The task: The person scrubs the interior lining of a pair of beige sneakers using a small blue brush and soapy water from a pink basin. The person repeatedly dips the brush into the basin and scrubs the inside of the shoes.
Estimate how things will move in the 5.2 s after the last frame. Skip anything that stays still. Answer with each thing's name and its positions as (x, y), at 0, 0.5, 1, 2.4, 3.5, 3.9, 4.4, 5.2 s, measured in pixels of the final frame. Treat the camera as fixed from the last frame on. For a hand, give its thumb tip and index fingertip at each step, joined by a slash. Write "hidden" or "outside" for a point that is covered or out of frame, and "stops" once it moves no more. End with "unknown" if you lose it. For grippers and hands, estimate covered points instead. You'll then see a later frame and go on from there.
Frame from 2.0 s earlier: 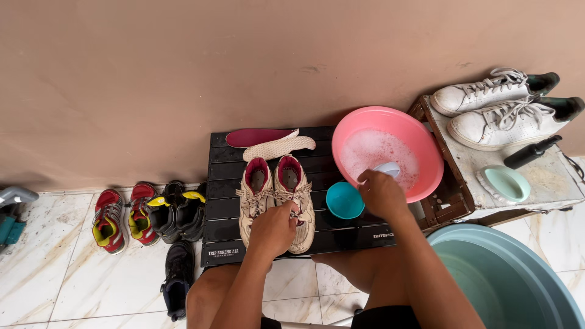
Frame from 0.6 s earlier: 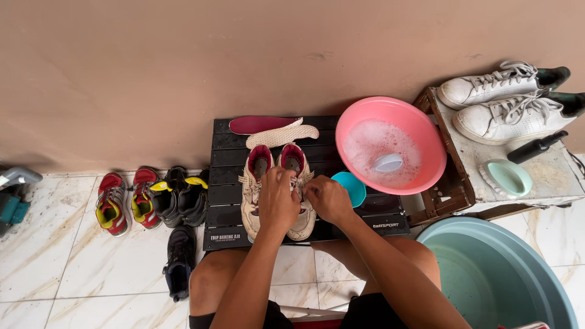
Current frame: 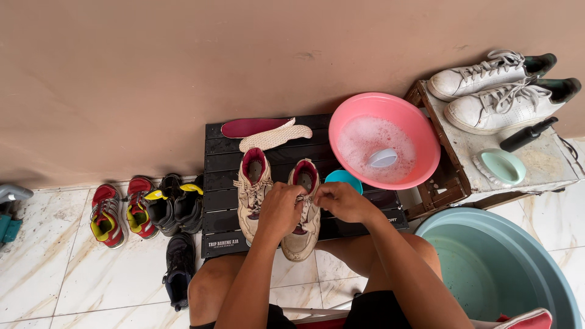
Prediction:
left hand: (301, 205)/(305, 197) (302, 200)/(301, 194) (292, 198)/(294, 195) (301, 203)/(304, 196) stops
right hand: (319, 200)/(317, 205) (316, 197)/(314, 197) (318, 194)/(314, 196) (312, 194)/(307, 192) (307, 207)/(304, 203) (306, 208)/(305, 205) (309, 208)/(307, 205) (310, 206)/(309, 203)

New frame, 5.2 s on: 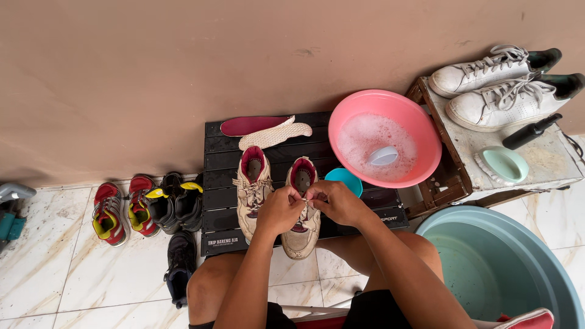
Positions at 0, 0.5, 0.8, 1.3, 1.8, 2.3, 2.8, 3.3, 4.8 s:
left hand: (300, 204)/(301, 203) (302, 201)/(302, 203) (296, 194)/(296, 196) (301, 200)/(301, 202) (299, 199)/(298, 200) (296, 199)/(296, 198) (292, 195)/(292, 196) (294, 216)/(298, 212) (298, 199)/(298, 199)
right hand: (309, 205)/(309, 201) (310, 206)/(309, 200) (309, 201)/(308, 196) (310, 201)/(308, 197) (310, 203)/(308, 199) (311, 202)/(310, 198) (313, 200)/(311, 196) (320, 192)/(313, 192) (315, 184)/(324, 168)

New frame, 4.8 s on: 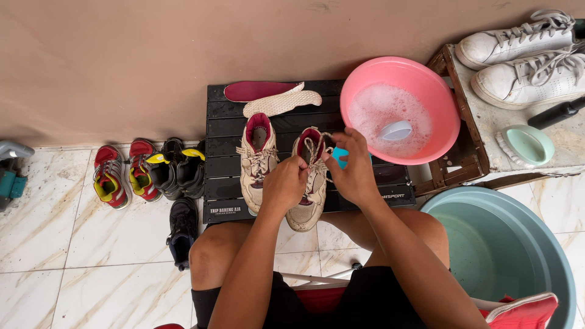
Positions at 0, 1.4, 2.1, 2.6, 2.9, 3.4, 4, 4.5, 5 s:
left hand: (305, 171)/(305, 171) (302, 172)/(303, 170) (302, 171)/(303, 170) (303, 171)/(304, 169) (313, 175)/(313, 166) (304, 157)/(299, 160) (299, 147)/(300, 140) (264, 146)/(253, 133) (285, 161)/(280, 136)
right hand: (324, 156)/(335, 139) (388, 124)/(380, 128) (427, 117)/(420, 118) (319, 175)/(316, 161) (318, 172)/(317, 163) (320, 175)/(313, 173) (320, 176)/(312, 164) (326, 180)/(321, 179) (315, 183)/(311, 177)

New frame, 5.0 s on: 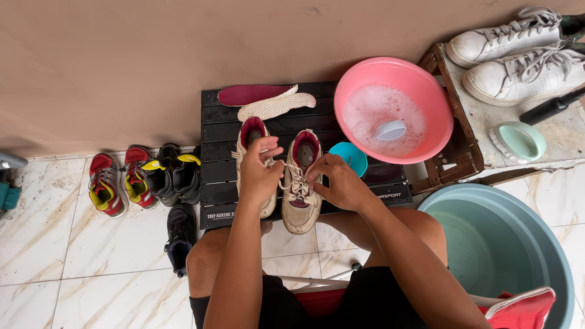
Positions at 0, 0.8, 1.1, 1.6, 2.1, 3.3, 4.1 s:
left hand: (282, 165)/(276, 140) (296, 181)/(301, 177) (296, 182)/(298, 179) (298, 170)/(297, 169) (291, 160)/(289, 160) (295, 175)/(304, 165) (293, 176)/(293, 173)
right hand: (312, 186)/(307, 180) (310, 184)/(305, 178) (312, 183)/(308, 179) (311, 175)/(307, 170) (320, 167)/(315, 165) (326, 167)/(321, 157) (317, 175)/(315, 172)

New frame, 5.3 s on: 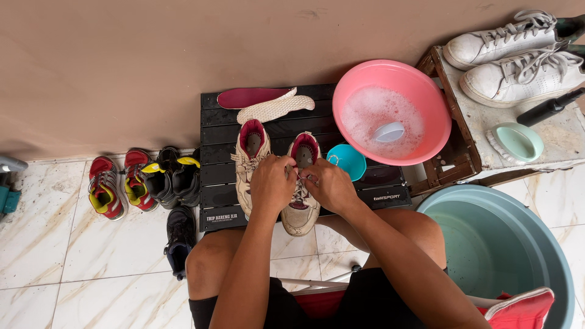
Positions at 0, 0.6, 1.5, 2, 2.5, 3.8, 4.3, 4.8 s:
left hand: (294, 171)/(292, 165) (293, 173)/(289, 181) (293, 173)/(289, 179) (294, 172)/(289, 176) (294, 173)/(289, 177) (299, 180)/(306, 175) (290, 170)/(291, 167) (282, 159)/(283, 161)
right hand: (307, 181)/(303, 177) (307, 181)/(298, 169) (306, 175)/(306, 174) (310, 173)/(305, 164) (351, 160)/(353, 162) (329, 168)/(317, 156) (320, 172)/(308, 165) (323, 169)/(309, 163)

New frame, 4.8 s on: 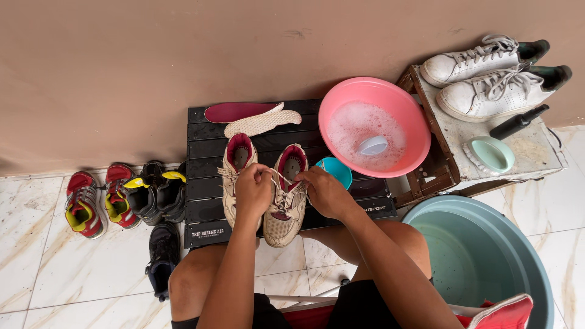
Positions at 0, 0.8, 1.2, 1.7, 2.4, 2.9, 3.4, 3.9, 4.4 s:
left hand: (269, 173)/(270, 175) (255, 173)/(255, 171) (283, 191)/(293, 181) (258, 173)/(259, 170) (278, 179)/(282, 182) (242, 166)/(242, 163) (276, 183)/(274, 163) (267, 194)/(262, 201) (244, 164)/(243, 167)
right hand: (310, 182)/(296, 176) (311, 182)/(297, 175) (313, 182)/(296, 176) (312, 181)/(295, 175) (311, 183)/(297, 175) (312, 183)/(297, 175) (308, 184)/(298, 170) (299, 188)/(293, 176) (299, 189)/(295, 174)

